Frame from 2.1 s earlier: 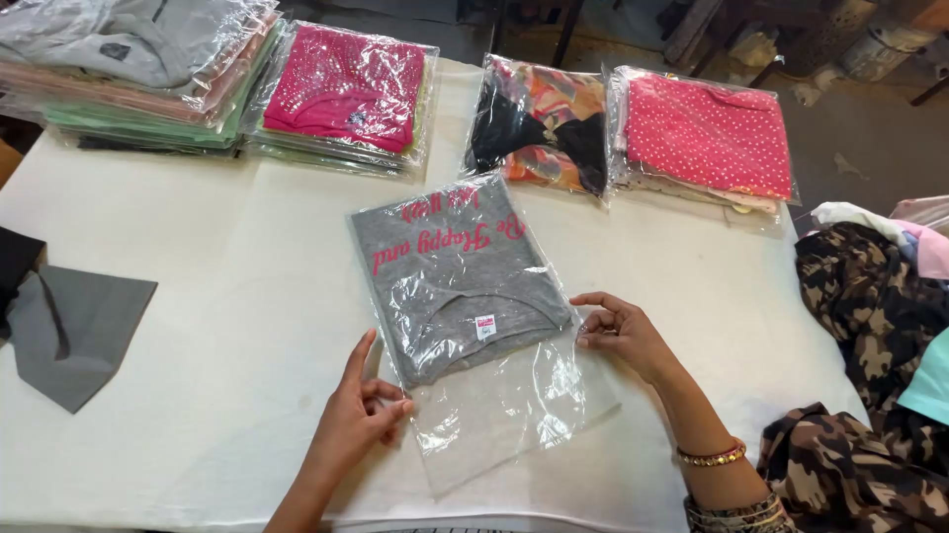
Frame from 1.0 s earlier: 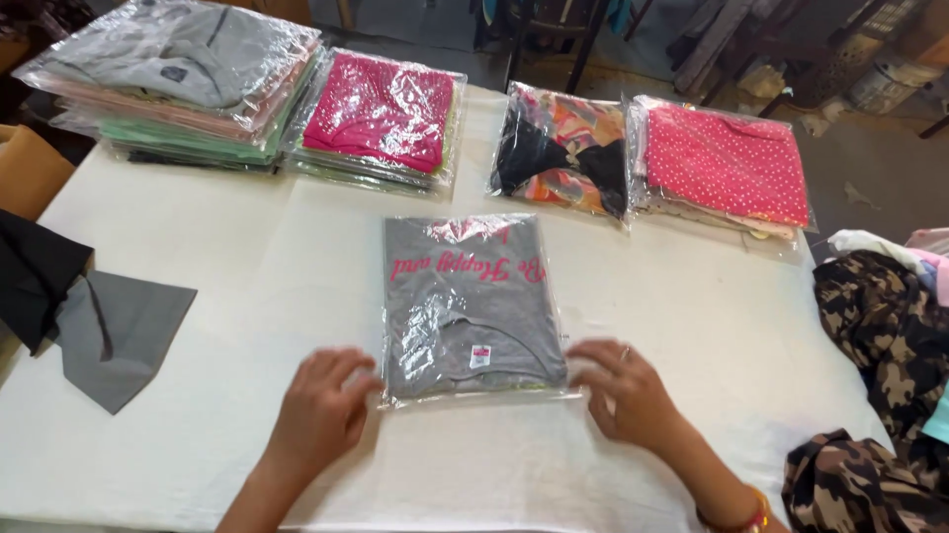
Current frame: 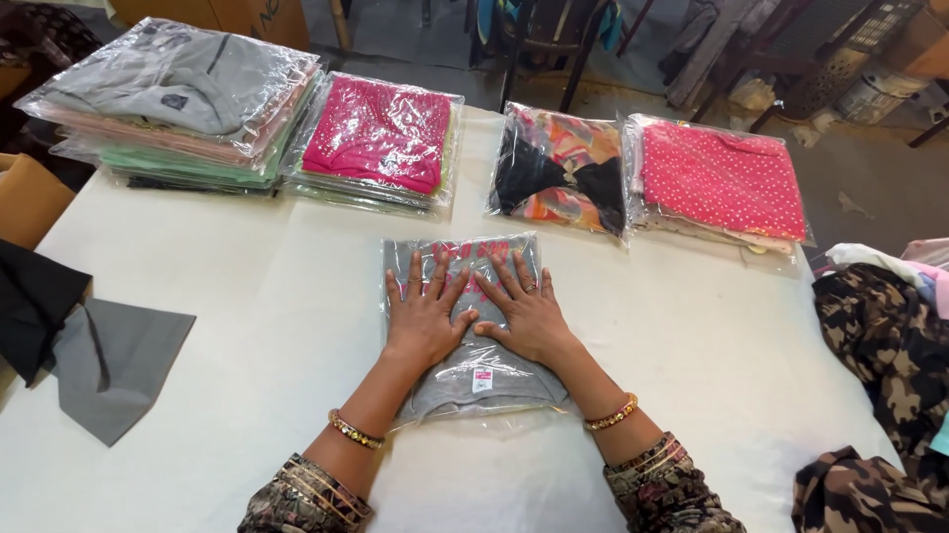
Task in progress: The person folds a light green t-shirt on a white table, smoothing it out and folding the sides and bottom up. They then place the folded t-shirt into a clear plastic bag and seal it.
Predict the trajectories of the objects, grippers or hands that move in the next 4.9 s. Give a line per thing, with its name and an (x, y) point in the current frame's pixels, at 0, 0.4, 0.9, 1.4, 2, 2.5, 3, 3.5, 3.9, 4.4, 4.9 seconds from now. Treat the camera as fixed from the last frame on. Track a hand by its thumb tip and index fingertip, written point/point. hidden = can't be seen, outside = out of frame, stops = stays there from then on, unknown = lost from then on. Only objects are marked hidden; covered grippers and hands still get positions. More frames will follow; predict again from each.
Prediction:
gray printed t-shirt in clear plastic bag: (472, 326) (471, 326) (474, 331) (469, 318) (471, 313) (470, 317) (472, 321) (470, 322) (464, 338) (437, 310) outside
left hand: (474, 313)/(465, 269) (474, 311)/(464, 268) (457, 306)/(444, 257) (406, 406)/(443, 374) (423, 374)/(439, 334) (484, 399)/(480, 339) (385, 399)/(369, 366) (392, 410)/(371, 376) (400, 396)/(368, 342) (349, 351)/(358, 301) outside
right hand: (474, 332)/(477, 274) (474, 330)/(477, 274) (491, 324)/(494, 269) (558, 404)/(534, 378) (538, 413)/(530, 345) (490, 418)/(486, 349) (565, 380)/(568, 341) (560, 375)/(558, 337) (559, 374)/(544, 343) (523, 365)/(519, 307) (285, 77)/(283, 10)

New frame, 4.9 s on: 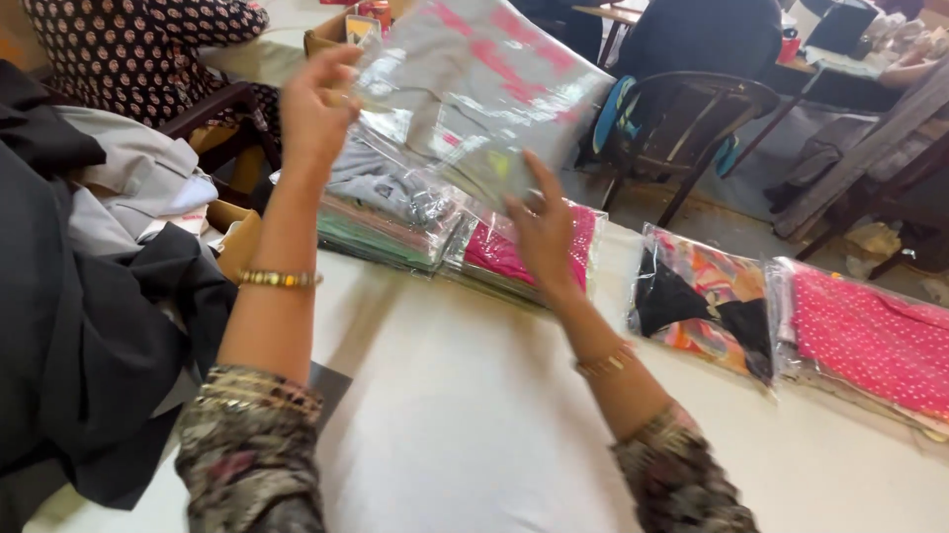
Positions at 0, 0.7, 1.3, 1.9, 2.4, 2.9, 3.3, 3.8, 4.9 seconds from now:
gray printed t-shirt in clear plastic bag: (477, 96) (385, 149) (512, 245) stops
light green printed t-shirt: outside outside outside outside outside outside (617, 450) (561, 415) (651, 303)
left hand: (361, 109)/(360, 52) (305, 148)/(291, 128) (249, 443)/(295, 381) outside/(634, 492) outside/(625, 487) outside/(628, 490) (599, 473)/(560, 375) (475, 354)/(449, 315) (541, 143)/(535, 122)
right hand: (508, 202)/(527, 152) (430, 202)/(450, 185) outside/(760, 484) outside outside outside (732, 473)/(719, 432) (665, 467)/(672, 456) outside/(944, 321)

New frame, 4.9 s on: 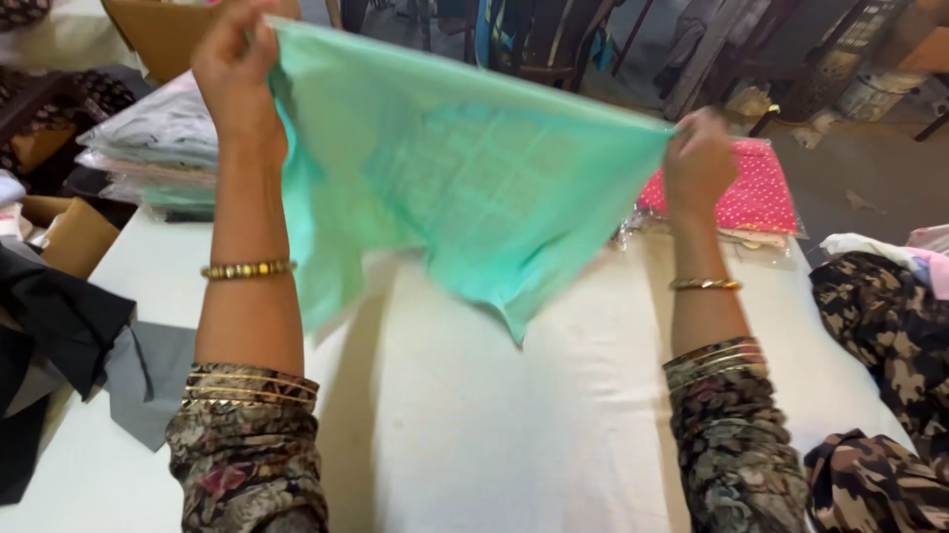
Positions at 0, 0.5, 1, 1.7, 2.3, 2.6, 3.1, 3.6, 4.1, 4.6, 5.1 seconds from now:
light green printed t-shirt: (452, 170) (447, 223) (542, 310) (504, 233) (487, 309) (488, 332) (494, 328) (488, 324) (487, 333) (491, 329) (495, 324)
left hand: (270, 27)/(259, 6) (206, 146)/(200, 122) (270, 116)/(243, 71) (282, 254)/(291, 228) (325, 426)/(334, 364) (309, 463)/(329, 420) (473, 380)/(482, 331) (451, 359)/(448, 309) (332, 270)/(327, 258) (381, 234)/(362, 216) (355, 227)/(366, 194)
right hand: (693, 128)/(687, 129) (948, 192)/outside (835, 120)/(838, 131) (760, 272)/(755, 272) (699, 414)/(695, 404) (704, 456)/(699, 442) (494, 427)/(479, 368) (544, 363)/(547, 314) (643, 266)/(654, 246) (614, 227)/(599, 214) (655, 231)/(660, 221)

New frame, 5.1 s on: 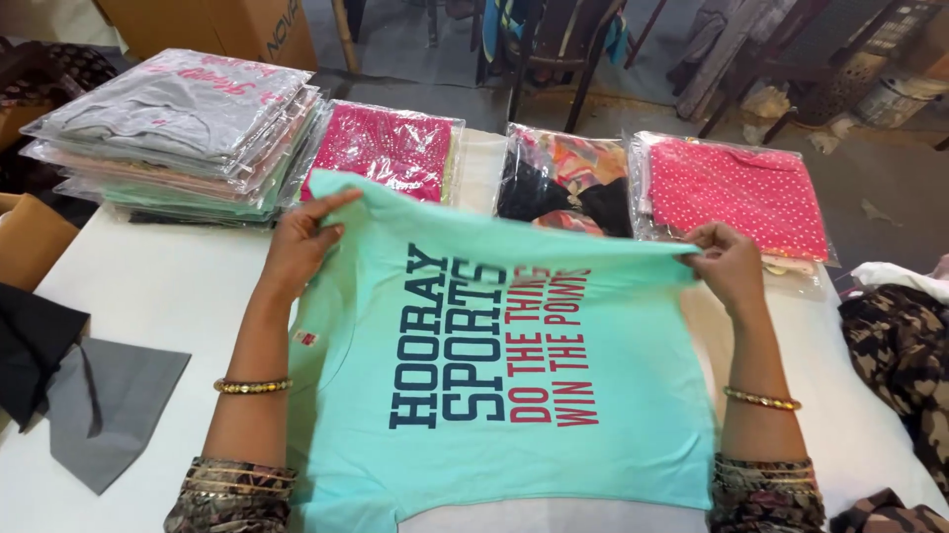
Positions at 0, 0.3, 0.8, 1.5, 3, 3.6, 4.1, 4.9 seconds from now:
light green printed t-shirt: (497, 355) (495, 352) (480, 357) (485, 355) (490, 353) (490, 358) (484, 389) (485, 428)
left hand: (348, 241)/(361, 205) (334, 233)/(346, 182) (470, 327)/(476, 284) (426, 385)/(427, 337) (417, 463)/(415, 399) (297, 458)/(250, 379) (243, 498)/(241, 422) (423, 336)/(423, 293)
right hand: (677, 254)/(684, 244) (655, 242)/(661, 222) (518, 330)/(514, 293) (582, 395)/(587, 346) (549, 470)/(537, 405) (700, 454)/(723, 408) (737, 512)/(735, 465) (565, 338)/(572, 292)

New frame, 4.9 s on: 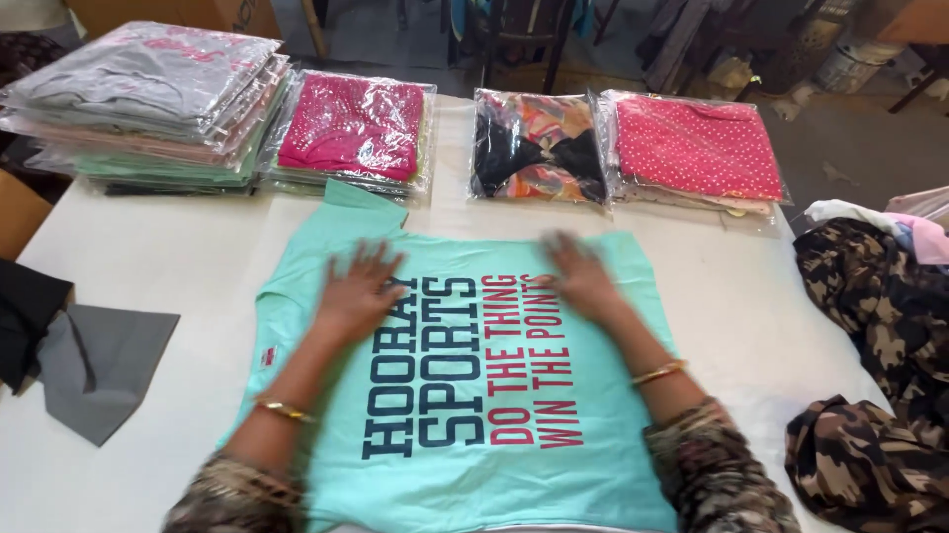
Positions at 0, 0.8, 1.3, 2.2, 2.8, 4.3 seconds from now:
light green printed t-shirt: (467, 373) (460, 371) (460, 374) (497, 53) (486, 259) (481, 276)
left hand: (403, 290)/(399, 251) (280, 263)/(251, 256) (290, 275)/(270, 253) outside (298, 350)/(301, 333) (323, 310)/(327, 300)
right hand: (537, 285)/(541, 243) (631, 256)/(659, 232) (631, 271)/(639, 260) (844, 53)/(872, 25) (710, 331)/(706, 317) (668, 321)/(664, 280)

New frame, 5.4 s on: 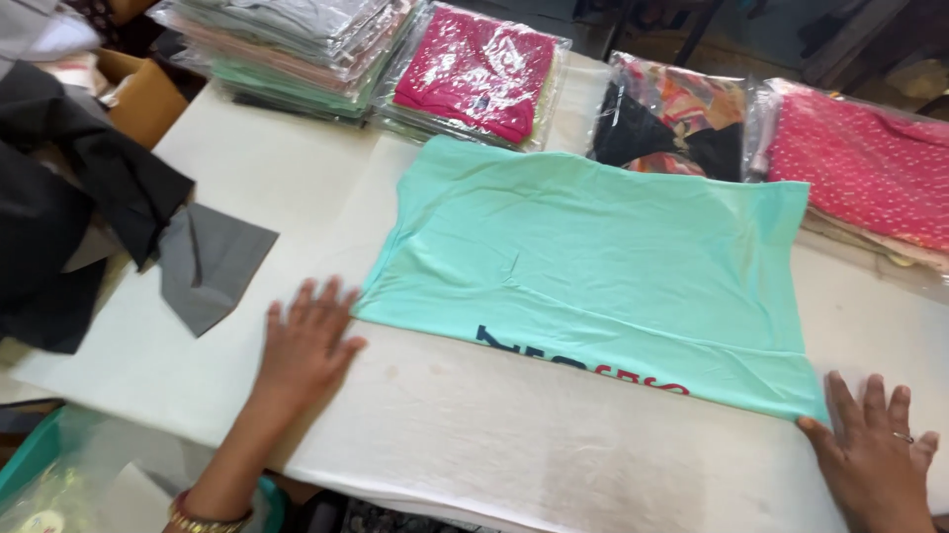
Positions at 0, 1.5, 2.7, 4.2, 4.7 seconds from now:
light green printed t-shirt: (593, 278) (576, 267) (588, 265) (582, 286) (573, 290)
left hand: (365, 341)/(355, 290) (351, 304)/(341, 302) (443, 163)/(438, 141) (441, 178)/(458, 145) (397, 179)/(412, 171)
right hand: (790, 420)/(821, 374) (824, 420)/(834, 393) (786, 252)/(794, 227) (815, 272)/(806, 264) (771, 284)/(777, 265)

